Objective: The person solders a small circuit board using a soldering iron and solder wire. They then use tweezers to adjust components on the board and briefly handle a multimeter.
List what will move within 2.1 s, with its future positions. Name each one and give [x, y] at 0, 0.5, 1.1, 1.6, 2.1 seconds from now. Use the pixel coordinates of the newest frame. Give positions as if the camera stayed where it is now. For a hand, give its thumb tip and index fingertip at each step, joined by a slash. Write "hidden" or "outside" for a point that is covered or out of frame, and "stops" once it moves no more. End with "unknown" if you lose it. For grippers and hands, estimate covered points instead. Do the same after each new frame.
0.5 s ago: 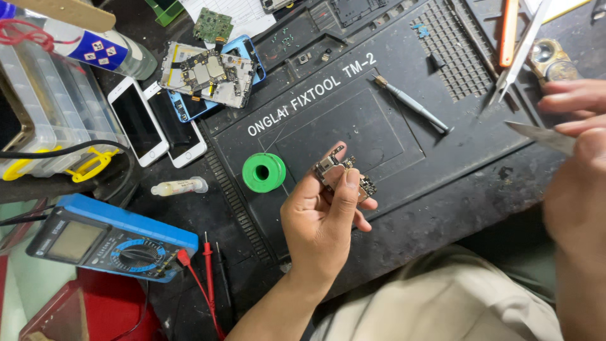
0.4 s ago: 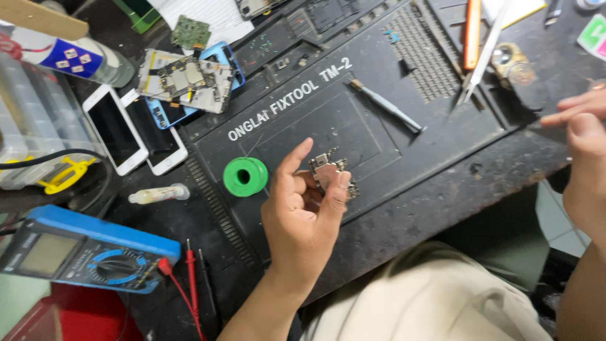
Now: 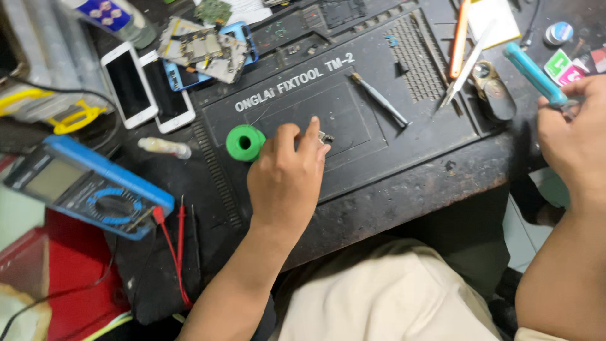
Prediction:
small circuit board with copper shield: [323, 140] [301, 163] stops
blue digital multimeter: [90, 189] [90, 189] [106, 181] [116, 165] [116, 165]
red multimeter probe: [181, 230] [168, 242] [135, 285] stops
left hand: [324, 147]/[315, 121] [168, 262]/[166, 259] [78, 245]/[62, 249] [137, 233]/[55, 228] [146, 231]/[58, 229]
right hand: [545, 102]/[558, 96] [462, 109]/[465, 104] [126, 233]/[116, 227] [101, 227]/[92, 213] [107, 214]/[93, 220]

